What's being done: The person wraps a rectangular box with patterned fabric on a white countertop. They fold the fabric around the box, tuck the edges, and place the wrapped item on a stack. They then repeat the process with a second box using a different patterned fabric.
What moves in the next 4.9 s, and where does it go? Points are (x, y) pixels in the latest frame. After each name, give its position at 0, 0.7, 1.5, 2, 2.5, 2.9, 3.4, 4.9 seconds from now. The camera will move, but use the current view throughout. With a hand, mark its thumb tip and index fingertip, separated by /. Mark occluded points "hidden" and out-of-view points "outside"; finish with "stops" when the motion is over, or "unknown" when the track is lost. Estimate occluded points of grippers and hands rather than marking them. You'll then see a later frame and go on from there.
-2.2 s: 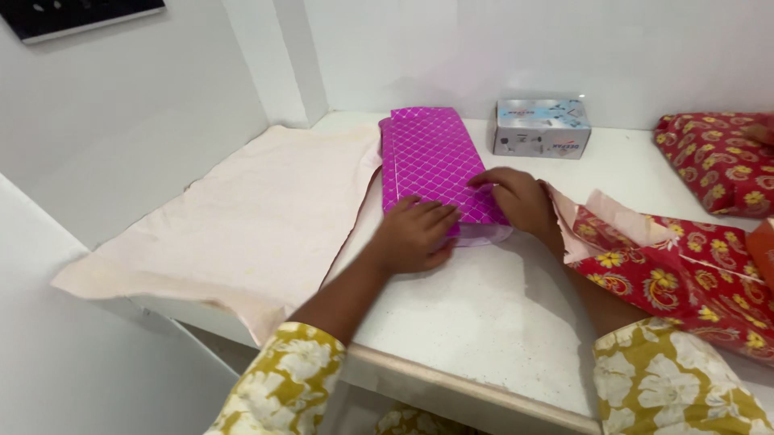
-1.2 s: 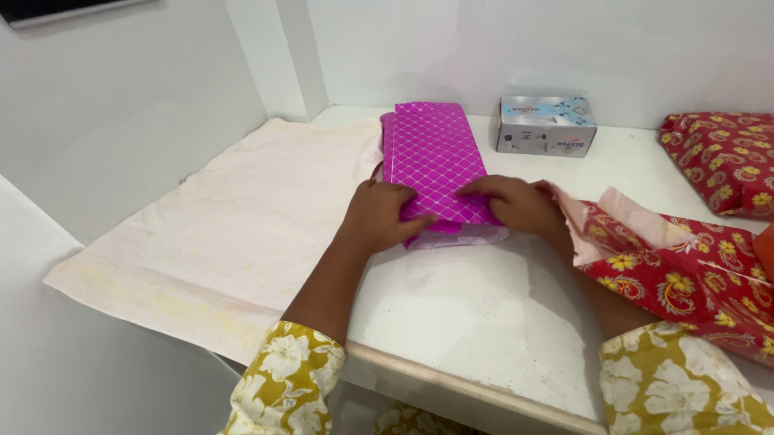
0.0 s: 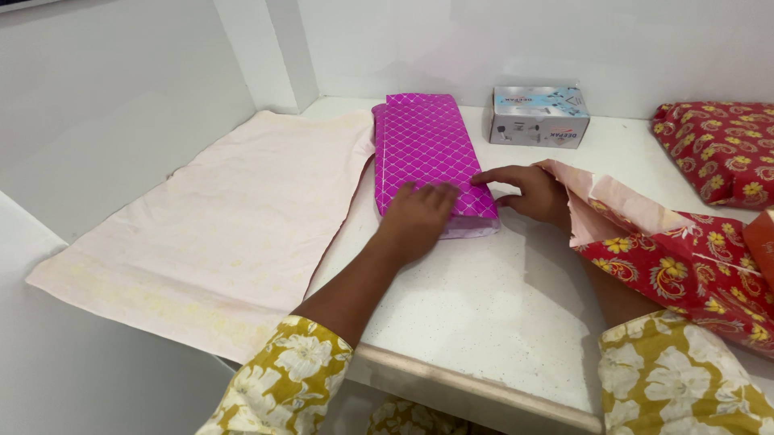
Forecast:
left hand: (440, 212)/(455, 188) (522, 269)/(486, 216) (452, 209)/(463, 182) (452, 207)/(461, 184) (457, 238)/(463, 183) (417, 220)/(424, 170) (428, 218)/(440, 184) (392, 222)/(405, 208)
right hand: (499, 206)/(474, 179) (511, 197)/(470, 181) (494, 209)/(472, 180) (480, 216)/(467, 185) (473, 209)/(464, 182) (470, 211)/(453, 182) (472, 210)/(456, 180) (472, 215)/(451, 202)

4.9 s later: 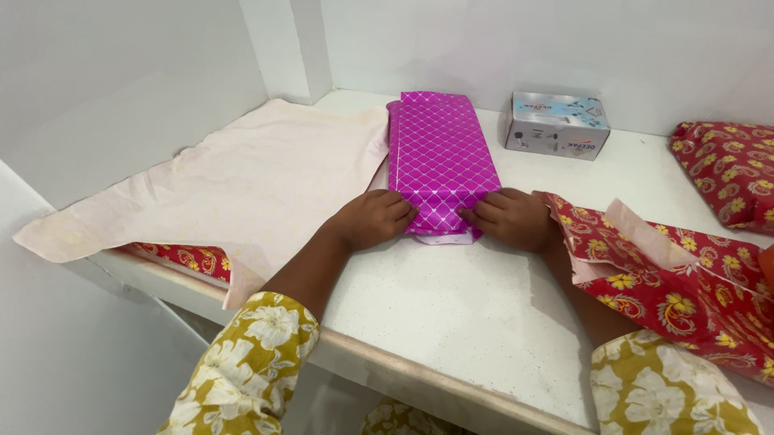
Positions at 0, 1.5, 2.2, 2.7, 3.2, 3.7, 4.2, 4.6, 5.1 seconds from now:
left hand: (398, 223)/(413, 210) (419, 242)/(420, 233) (430, 232)/(414, 209) (419, 214)/(414, 209) (431, 238)/(423, 186) (421, 207)/(423, 194) (423, 196)/(421, 184) (425, 198)/(418, 187) (420, 199)/(423, 195)
right hand: (479, 223)/(460, 208) (474, 245)/(479, 228) (481, 216)/(475, 203) (479, 217)/(478, 203) (482, 215)/(479, 206) (482, 210)/(481, 198) (478, 201)/(485, 195) (479, 199)/(478, 191) (478, 205)/(472, 196)

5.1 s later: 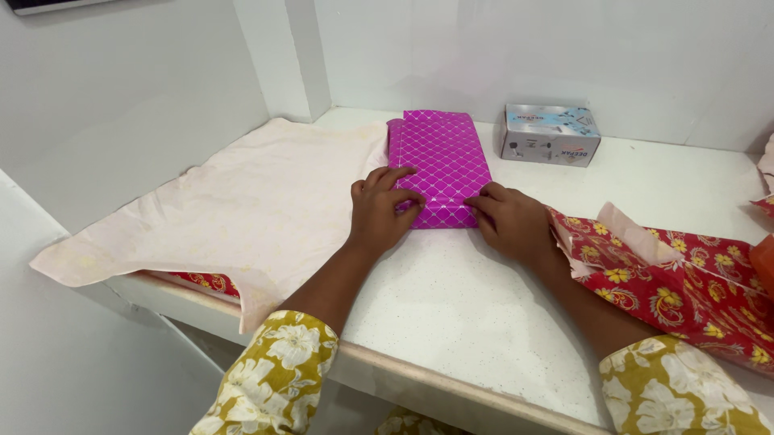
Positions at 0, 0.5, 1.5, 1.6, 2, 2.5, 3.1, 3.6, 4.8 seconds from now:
box wrapped in magenta patterned paper: (439, 167) (439, 166) (448, 157) (449, 157) (491, 129) (473, 60) (558, 92) (521, 90) (477, 222)
left hand: (419, 207)/(422, 204) (425, 232)/(414, 201) (430, 205)/(402, 160) (435, 204)/(404, 157) (431, 215)/(408, 171) (474, 205)/(433, 151) (473, 213)/(466, 162) (434, 196)/(422, 161) (415, 212)/(421, 185)
right hand: (476, 211)/(469, 203) (462, 225)/(468, 204) (437, 226)/(447, 195) (447, 218)/(452, 190) (553, 144)/(552, 155) (516, 167)/(493, 186) (525, 175)/(483, 212) (527, 187)/(539, 139) (527, 210)/(521, 183)

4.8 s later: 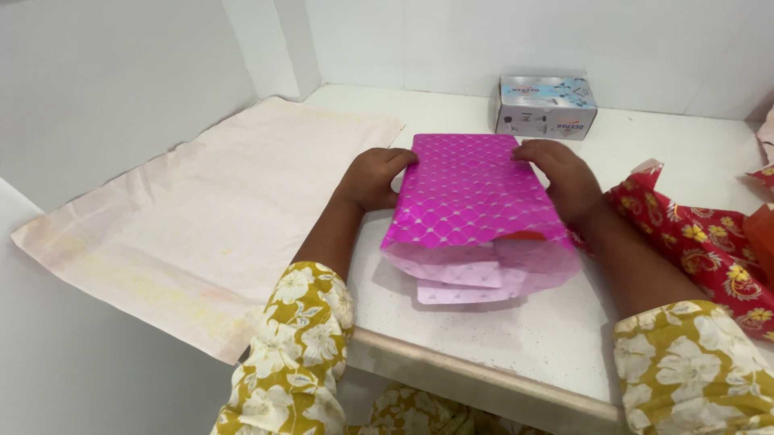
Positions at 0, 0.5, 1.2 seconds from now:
box wrapped in magenta patterned paper: (472, 198) (469, 183) (458, 169)

